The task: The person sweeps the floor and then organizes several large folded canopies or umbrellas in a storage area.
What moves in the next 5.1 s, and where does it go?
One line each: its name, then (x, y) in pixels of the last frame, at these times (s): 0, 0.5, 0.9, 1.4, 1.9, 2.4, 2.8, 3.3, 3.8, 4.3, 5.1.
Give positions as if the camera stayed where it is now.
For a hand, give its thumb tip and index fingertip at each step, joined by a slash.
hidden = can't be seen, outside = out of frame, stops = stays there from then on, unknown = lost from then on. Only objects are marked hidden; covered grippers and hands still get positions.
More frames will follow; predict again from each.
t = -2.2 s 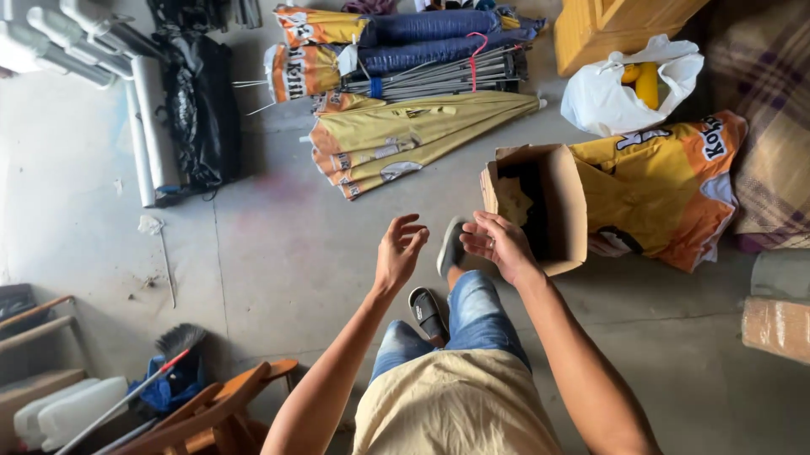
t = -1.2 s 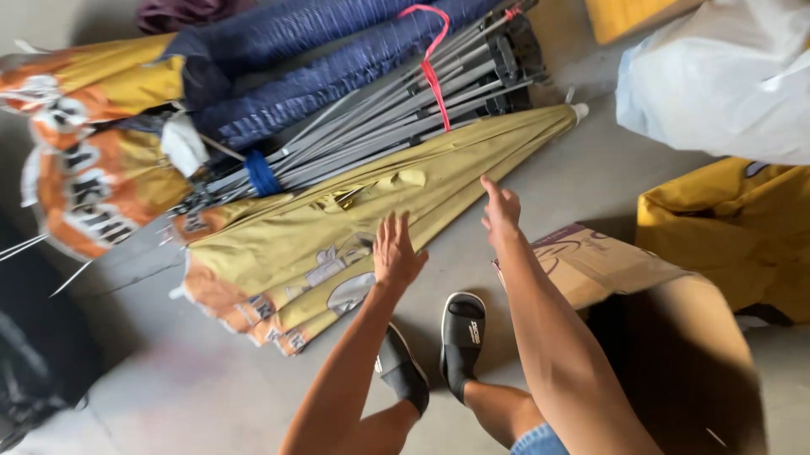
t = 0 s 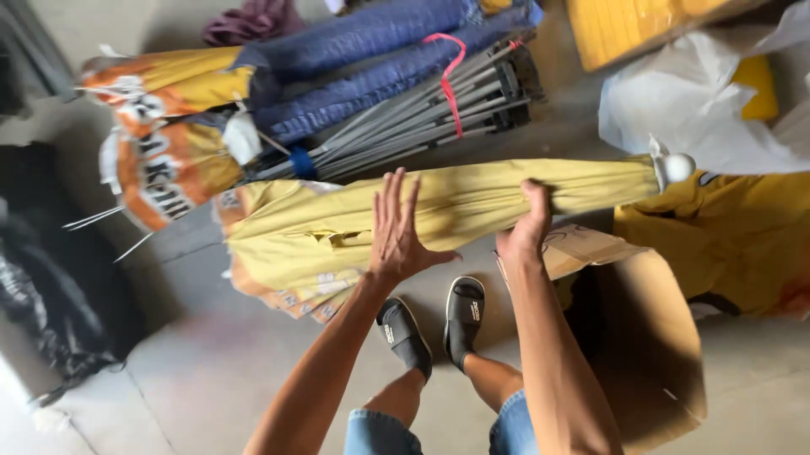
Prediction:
folded yellow parasol with orange trim: (411, 221) (237, 287) (133, 389) (112, 391) (71, 418) outside outside outside outside outside outside
left hand: (457, 257)/(415, 174) (234, 344)/(158, 317) outside/(77, 421) outside/(47, 440) outside outside outside outside outside outside outside
right hand: (529, 190)/(523, 179) (31, 448)/(38, 378) outside outside outside outside outside unknown

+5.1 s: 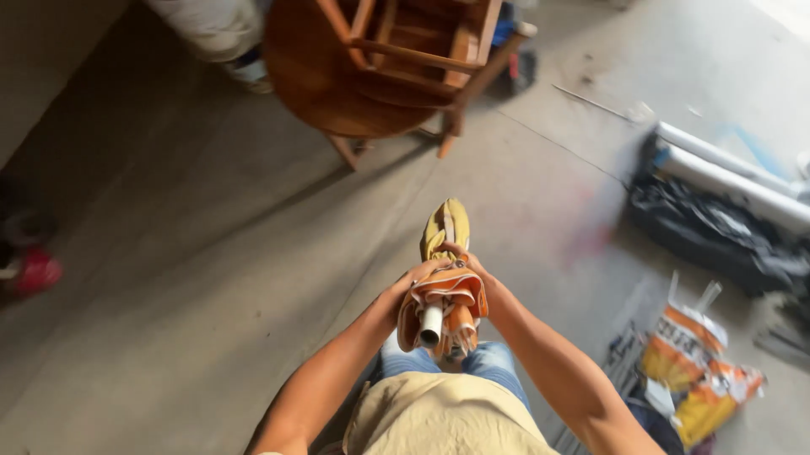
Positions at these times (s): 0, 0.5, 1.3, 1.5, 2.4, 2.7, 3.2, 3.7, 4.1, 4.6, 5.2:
folded yellow parasol with orange trim: (445, 240) (266, 252) (38, 146) outside outside outside outside outside outside outside outside
left hand: (451, 259)/(458, 272) (298, 259)/(310, 255) (107, 163)/(92, 178) (71, 140)/(39, 156) outside outside outside outside outside outside outside
right hand: (444, 247)/(433, 248) (312, 283)/(282, 272) (94, 186)/(110, 182) (50, 159)/(64, 154) outside outside outside outside outside outside outside

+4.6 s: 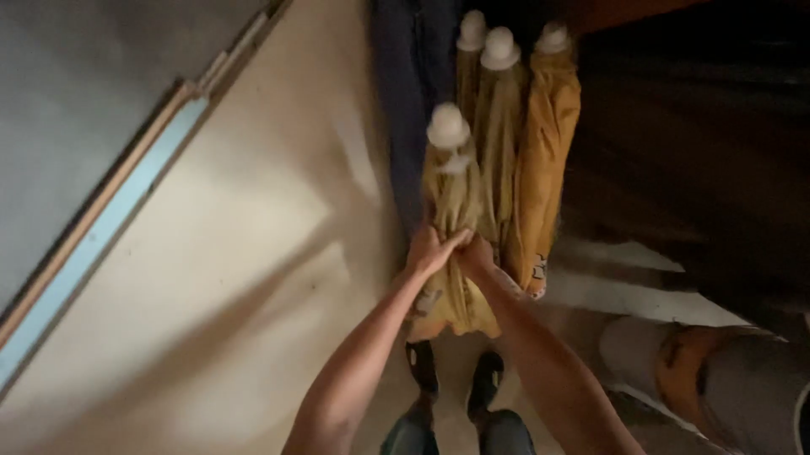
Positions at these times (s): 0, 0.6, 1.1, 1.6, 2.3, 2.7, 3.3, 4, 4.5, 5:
folded yellow parasol with orange trim: (452, 225) (450, 202) (444, 228) (444, 228) (444, 228) hidden hidden hidden hidden hidden
left hand: (469, 233)/(448, 212) (458, 209)/(428, 185) (459, 267)/(455, 255) (560, 410)/(562, 390) outside outside outside outside unknown
right hand: (448, 242)/(460, 239) (446, 219)/(485, 207) (474, 262)/(511, 244) outside outside outside outside unknown

